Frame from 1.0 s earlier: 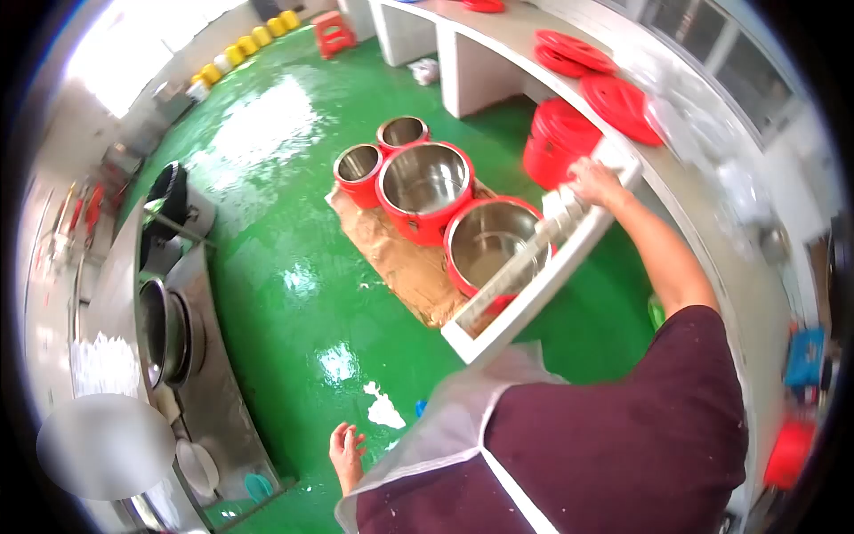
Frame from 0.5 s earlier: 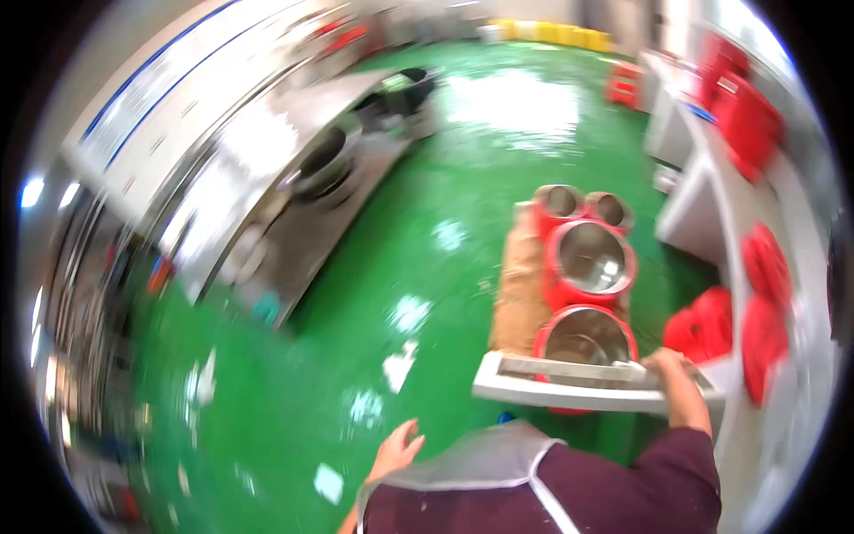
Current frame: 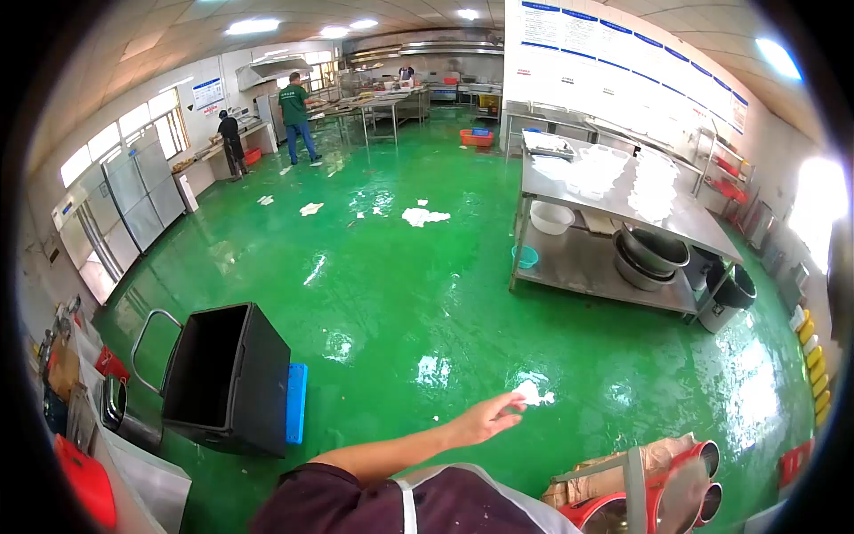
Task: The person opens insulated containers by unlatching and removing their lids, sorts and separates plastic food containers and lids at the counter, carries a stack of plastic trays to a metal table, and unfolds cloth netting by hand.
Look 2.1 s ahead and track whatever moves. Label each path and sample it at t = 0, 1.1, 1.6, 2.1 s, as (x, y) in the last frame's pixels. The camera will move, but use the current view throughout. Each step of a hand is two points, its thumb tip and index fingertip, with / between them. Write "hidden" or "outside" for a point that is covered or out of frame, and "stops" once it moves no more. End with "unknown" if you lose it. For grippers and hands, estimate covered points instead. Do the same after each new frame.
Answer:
beige work glove with green cuff: hidden (372, 420) (370, 396) (393, 421)
beige work glove with green cuff: hidden (423, 401) (446, 386) (441, 396)
left hand: (520, 422)/(525, 399) (401, 378)/(402, 361) (396, 336)/(400, 338) (430, 385)/(428, 383)
right hand: (697, 451)/(696, 449) (420, 388)/(409, 343) (434, 361)/(426, 351) (437, 371)/(426, 358)

